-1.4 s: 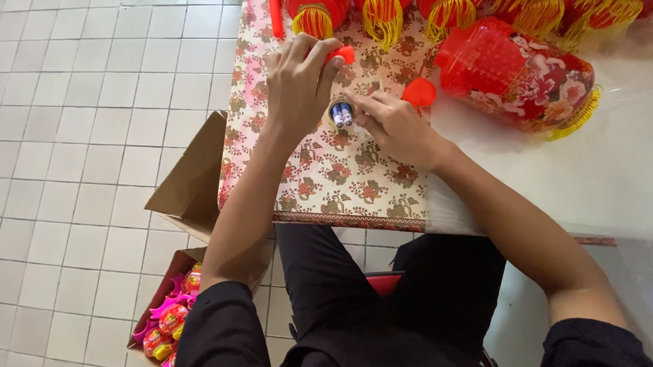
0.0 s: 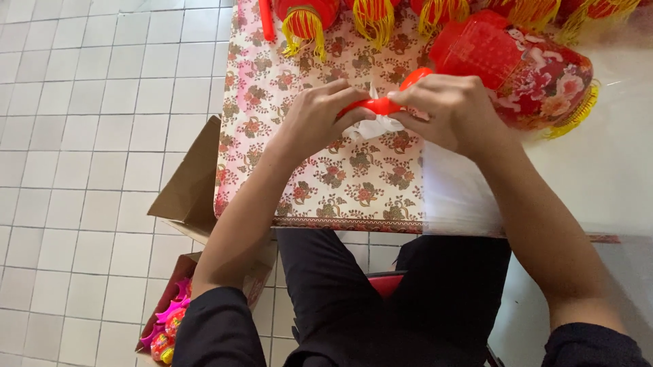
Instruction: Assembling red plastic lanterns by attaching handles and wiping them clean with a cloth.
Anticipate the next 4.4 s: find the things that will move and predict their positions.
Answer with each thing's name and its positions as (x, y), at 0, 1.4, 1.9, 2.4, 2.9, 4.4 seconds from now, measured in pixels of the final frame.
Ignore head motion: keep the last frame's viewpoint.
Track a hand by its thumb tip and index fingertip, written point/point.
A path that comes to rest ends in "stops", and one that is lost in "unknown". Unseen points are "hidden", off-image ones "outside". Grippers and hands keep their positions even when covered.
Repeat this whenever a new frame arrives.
red plastic lantern handle: (367, 106) (364, 98) (363, 95) (363, 93) (366, 90) (365, 98)
left hand: (374, 114)/(369, 101) (372, 113)/(358, 88) (371, 108)/(351, 88) (371, 102)/(351, 82) (368, 95)/(359, 82) (379, 111)/(359, 81)
right hand: (393, 113)/(395, 106) (391, 98)/(396, 81) (390, 99)/(393, 86) (390, 101)/(397, 82) (391, 98)/(398, 80) (388, 104)/(395, 91)

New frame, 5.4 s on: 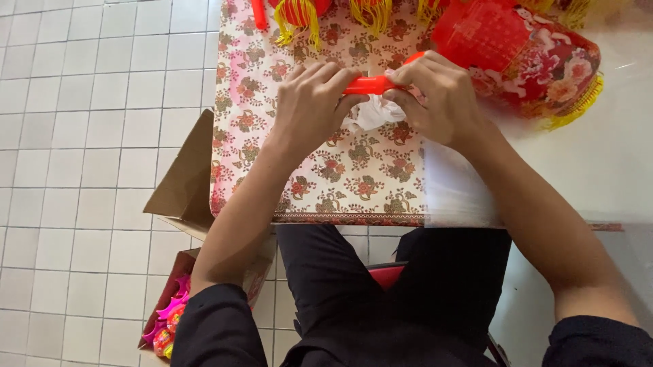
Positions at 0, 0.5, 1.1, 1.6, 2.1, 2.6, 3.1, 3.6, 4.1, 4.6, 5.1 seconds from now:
large red printed lantern with yellow tassel: (520, 57) (498, 48) (459, 51) (367, 44) (349, 35) (413, 62) (398, 54) (404, 54) (409, 63) (422, 69) (430, 78)
red plastic lantern handle: (362, 87) (357, 68) (330, 56) (278, 36) (267, 33) (339, 67) (327, 67) (331, 70) (335, 74) (347, 82) (364, 91)
white wiping cloth: (377, 113) (377, 113) (377, 113) (394, 93) (412, 73) (462, 42) (459, 37) (444, 94) (474, 36) (499, 39) (505, 26)
left hand: (367, 94)/(360, 74) (357, 74)/(351, 57) (359, 83)/(349, 37) (326, 58)/(313, 37) (315, 45)/(302, 28) (390, 104)/(373, 66) (382, 101)/(354, 62) (384, 105)/(357, 58) (387, 113)/(359, 55) (390, 128)/(371, 59) (396, 136)/(376, 71)
right hand: (382, 95)/(395, 82) (449, 67)/outside (509, 10)/outside (399, 63)/(393, 49) (396, 67)/(387, 71) (448, 43)/outside (447, 60)/(473, 2) (443, 87)/(438, 72) (462, 61)/(461, 41) (474, 65)/(487, 52) (495, 52)/outside

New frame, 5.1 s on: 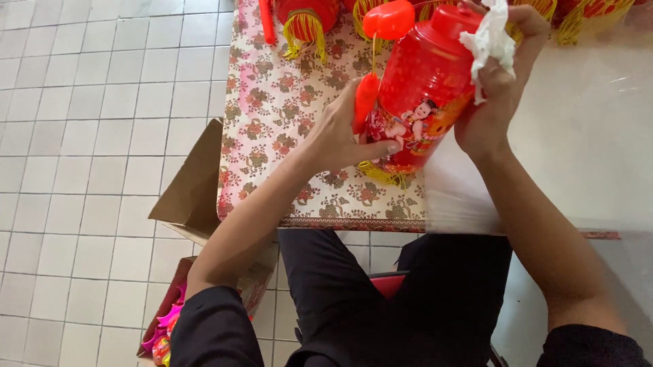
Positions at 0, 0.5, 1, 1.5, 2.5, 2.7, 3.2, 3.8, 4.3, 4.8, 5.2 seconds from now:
large red printed lantern with yellow tassel: (426, 90) (417, 81) (401, 74) (422, 98) (404, 67) (404, 65) (387, 58) (390, 60) stops
red plastic lantern handle: (365, 102) (349, 91) (334, 81) (357, 101) (342, 77) (340, 76) (319, 71) stops
white wiping cloth: (491, 43) (495, 40) (422, 82) (497, 49) (393, 143) (413, 130) (432, 114) (432, 139) (424, 135) (428, 141) (433, 138)
left hand: (395, 144)/(376, 83) (390, 130)/(379, 76) (373, 116)/(354, 96) (391, 144)/(388, 93) (384, 119)/(375, 96) (381, 111)/(372, 96) (353, 100)/(352, 74) (359, 108)/(357, 75) (361, 104)/(355, 71) stops
right hand: (484, 66)/(506, 19) (469, 61)/(494, 14) (445, 112)/(415, 56) (473, 67)/(526, 0) (388, 132)/(382, 77) (408, 90)/(485, 29) (434, 94)/(429, 42) (437, 124)/(441, 75) (400, 132)/(457, 65) (412, 138)/(444, 88) (417, 134)/(448, 89)

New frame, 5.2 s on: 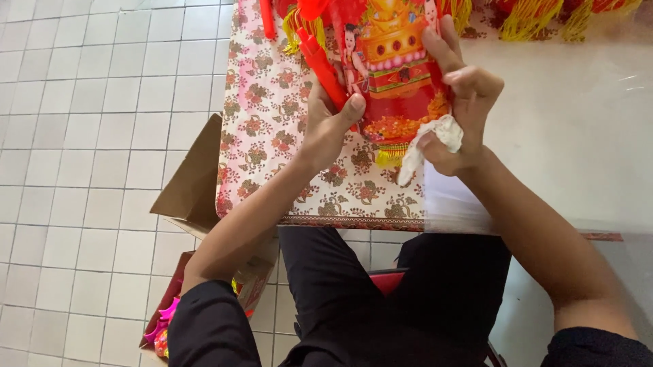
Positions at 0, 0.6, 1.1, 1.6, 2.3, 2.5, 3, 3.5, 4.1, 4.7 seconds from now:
large red printed lantern with yellow tassel: (394, 57) (392, 57) (376, 56) (367, 52) (372, 54) (377, 52) (380, 60) (380, 63) (388, 68) (400, 68)
red plastic lantern handle: (323, 69) (324, 69) (308, 69) (303, 65) (311, 75) (317, 77) (315, 76) (314, 71) (324, 77) (337, 84)
white wiping cloth: (433, 139) (422, 140) (447, 95) (411, 118) (427, 106) (413, 115) (492, 85) (463, 82) (452, 65) (455, 65)
left hand: (361, 100)/(357, 69) (360, 94)/(353, 68) (358, 102)/(338, 60) (360, 96)/(330, 52) (374, 110)/(340, 62) (378, 111)/(346, 63) (375, 106)/(341, 57) (369, 107)/(339, 57) (379, 116)/(349, 64) (387, 124)/(361, 72)
right hand: (417, 133)/(450, 87) (391, 137)/(435, 66) (445, 85)/(441, 25) (385, 126)/(437, 30) (412, 93)/(442, 32) (384, 116)/(439, 31) (478, 72)/(512, 56) (468, 97)/(471, 68) (449, 75)/(456, 76) (456, 79)/(463, 68)

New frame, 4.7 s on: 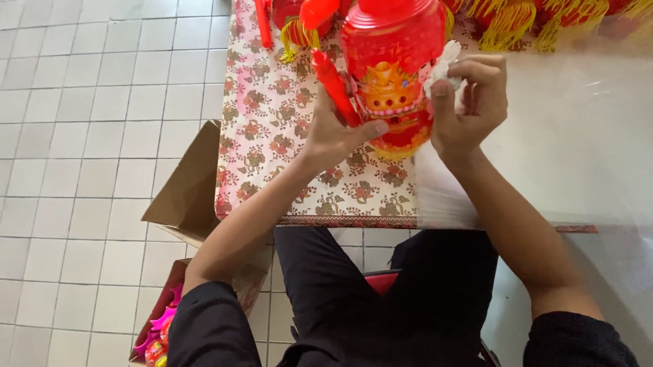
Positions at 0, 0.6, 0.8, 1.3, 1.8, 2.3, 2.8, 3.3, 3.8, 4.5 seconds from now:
large red printed lantern with yellow tassel: (394, 73) (410, 79) (415, 87) (424, 92) (426, 90) (427, 91) (438, 90) (421, 101) (415, 94) (417, 93)
red plastic lantern handle: (336, 88) (351, 99) (357, 103) (372, 111) (375, 111) (372, 110) (364, 100) (361, 99) (353, 96) (359, 93)
white wiping cloth: (444, 69) (432, 88) (459, 66) (468, 67) (478, 61) (505, 55) (531, 51) (501, 73) (503, 91) (476, 70)
left hand: (383, 124)/(358, 77) (396, 136)/(372, 82) (400, 143)/(376, 84) (404, 148)/(377, 91) (404, 147)/(379, 92) (403, 148)/(376, 91) (403, 148)/(382, 89) (403, 140)/(376, 60) (399, 136)/(369, 61) (398, 137)/(374, 73)
right hand: (446, 82)/(451, 72) (413, 95)/(425, 112) (455, 79)/(456, 89) (471, 78)/(454, 64) (469, 79)/(493, 18) (474, 73)/(476, 29) (531, 57)/(507, 23) (492, 84)/(461, 68) (499, 96)/(495, 44) (467, 95)/(520, 27)

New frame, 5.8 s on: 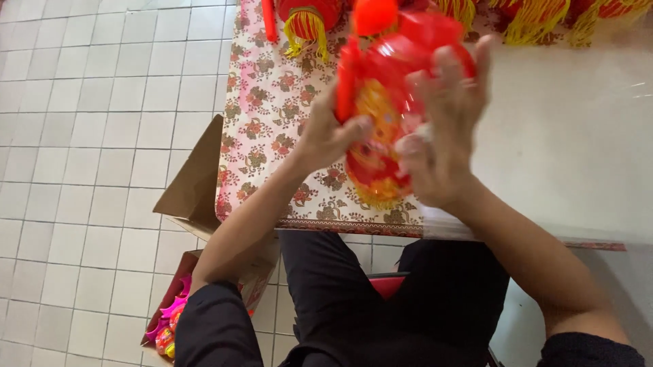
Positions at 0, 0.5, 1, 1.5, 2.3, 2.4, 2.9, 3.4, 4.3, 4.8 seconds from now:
large red printed lantern with yellow tassel: (400, 104) (394, 87) (395, 121) (404, 130) (388, 86) (383, 103) (391, 147) (394, 137) (399, 127) (421, 131)
red plastic lantern handle: (347, 80) (338, 66) (353, 86) (362, 95) (334, 49) (337, 56) (366, 85) (359, 89) (347, 83) (369, 96)
white wiping cloth: (416, 141) (391, 147) (443, 93) (458, 82) (396, 185) (411, 171) (462, 112) (440, 110) (470, 83) (491, 66)
left hand: (374, 114)/(376, 82) (352, 80)/(366, 83) (368, 114)/(374, 106) (377, 131)/(376, 118) (330, 78)/(366, 97) (332, 91)/(372, 106) (358, 114)/(369, 135) (366, 143)/(377, 122) (351, 127)/(381, 116) (381, 142)/(390, 81)
right hand: (413, 136)/(421, 79) (375, 176)/(359, 159) (430, 108)/(417, 62) (467, 79)/(455, 23) (386, 187)/(370, 148) (404, 161)/(390, 122) (478, 121)/(456, 60) (447, 130)/(459, 68) (470, 113)/(506, 25) (508, 77)/(484, 33)

